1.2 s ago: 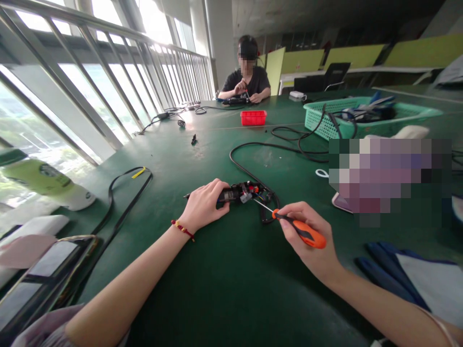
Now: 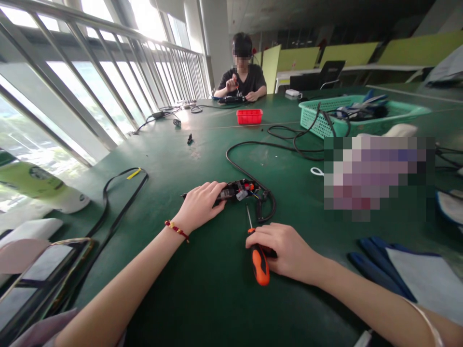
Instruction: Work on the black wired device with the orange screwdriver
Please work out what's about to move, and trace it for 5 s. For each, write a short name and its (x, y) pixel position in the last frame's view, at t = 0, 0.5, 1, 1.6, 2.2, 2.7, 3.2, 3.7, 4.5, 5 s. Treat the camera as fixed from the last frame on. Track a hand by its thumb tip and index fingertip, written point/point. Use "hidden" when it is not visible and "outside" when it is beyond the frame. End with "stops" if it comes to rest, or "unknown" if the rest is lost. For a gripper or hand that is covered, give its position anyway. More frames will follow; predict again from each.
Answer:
orange and black screwdriver: (258, 256) (260, 251) (261, 251) (260, 250) (258, 255) (259, 255) (259, 255) (259, 254) (282, 213) (283, 227)
black wired device: (227, 193) (170, 195) (131, 194) (122, 182) (232, 189) (229, 185) stops
left hand: (223, 200)/(226, 187) (173, 206)/(166, 207) (139, 209)/(122, 205) (131, 194)/(112, 194) (233, 198)/(234, 184) (172, 185)/(182, 181) (155, 207)/(166, 202) (146, 212)/(154, 214) (202, 220)/(204, 222) (216, 215)/(217, 216)
right hand: (260, 253)/(247, 250) (264, 256)/(247, 249) (263, 252)/(249, 249) (261, 252)/(249, 248) (263, 255)/(249, 252) (263, 255)/(250, 252) (264, 256)/(250, 251) (263, 254)/(249, 251) (270, 214)/(271, 217) (268, 225)/(270, 234)

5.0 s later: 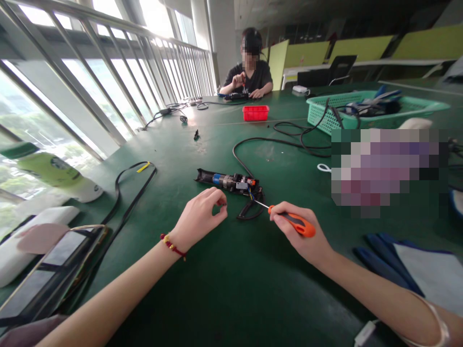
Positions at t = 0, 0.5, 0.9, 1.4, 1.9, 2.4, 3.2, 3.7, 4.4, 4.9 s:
orange and black screwdriver: (289, 219) (281, 224) (279, 224) (279, 224) (289, 216) (287, 216) (295, 209) (290, 213) stops
left hand: (222, 207)/(223, 207) (229, 194)/(232, 187) (234, 186)/(235, 185) (236, 188)/(237, 188) (242, 192)/(245, 190) (241, 191)/(243, 191) (237, 197)/(246, 190) (239, 200)/(249, 188) (240, 204)/(251, 197) (238, 199)/(245, 197)
right hand: (274, 217)/(275, 225) (266, 227)/(270, 231) (264, 230)/(267, 230) (264, 230)/(268, 231) (274, 215)/(272, 212) (273, 218)/(270, 214) (287, 214)/(288, 207) (283, 220)/(282, 208) (282, 216)/(279, 207) (283, 216)/(280, 206)

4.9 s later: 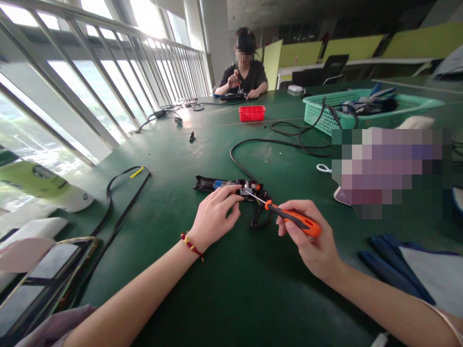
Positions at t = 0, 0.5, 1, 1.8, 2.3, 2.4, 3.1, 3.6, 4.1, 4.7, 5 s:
left hand: (237, 204)/(244, 201) (231, 199)/(235, 187) (232, 201)/(228, 186) (230, 202)/(230, 190) (226, 202)/(230, 188) (226, 202)/(229, 188) (226, 202)/(229, 189) (226, 202)/(230, 190) (226, 202)/(234, 183) (232, 201)/(232, 182) (233, 201)/(233, 183)
right hand: (285, 222)/(282, 212) (285, 223)/(279, 212) (297, 219)/(300, 198) (300, 218)/(291, 212) (291, 219)/(295, 204) (291, 221)/(301, 201) (289, 223)/(294, 204) (290, 224)/(304, 200) (290, 223)/(305, 198) (289, 225)/(301, 200) (288, 226)/(299, 203)

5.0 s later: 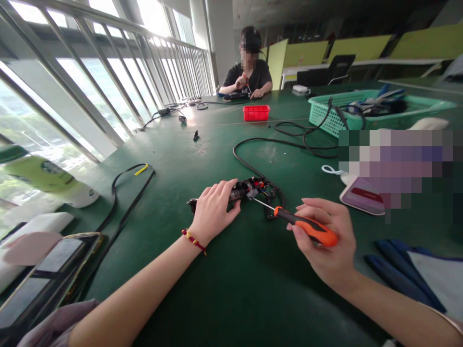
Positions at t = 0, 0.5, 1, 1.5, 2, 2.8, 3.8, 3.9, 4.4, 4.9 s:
right hand: (293, 227)/(306, 203) (294, 224)/(302, 206) (295, 224)/(306, 207) (299, 225)/(304, 205) (294, 223)/(302, 200) (291, 224)/(301, 199) (289, 224)/(295, 200) (288, 224)/(290, 208) (289, 222)/(289, 213) (287, 222)/(290, 209)

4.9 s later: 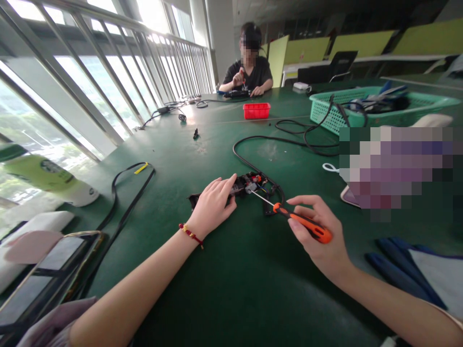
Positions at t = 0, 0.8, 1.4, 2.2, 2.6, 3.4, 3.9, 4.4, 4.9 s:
right hand: (288, 221)/(290, 207) (288, 220)/(295, 199) (286, 218)/(286, 211) (287, 219)/(291, 203) (288, 220)/(293, 197) (289, 220)/(299, 197) (287, 221)/(295, 196) (287, 222)/(290, 209) (285, 225)/(284, 217)

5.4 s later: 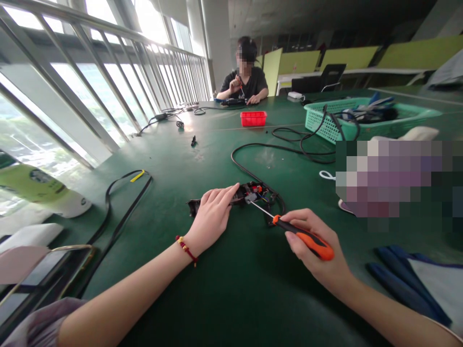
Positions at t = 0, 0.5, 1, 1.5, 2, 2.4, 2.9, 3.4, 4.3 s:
orange and black screwdriver: (299, 233) (313, 226) (308, 221) (318, 228) (318, 230) (318, 229) (316, 218) (314, 232) (317, 230)
right hand: (287, 235)/(284, 227) (301, 228)/(294, 227) (298, 221)/(290, 221) (299, 219)/(301, 210) (298, 220)/(305, 211) (297, 221)/(306, 209) (296, 221)/(309, 205) stops

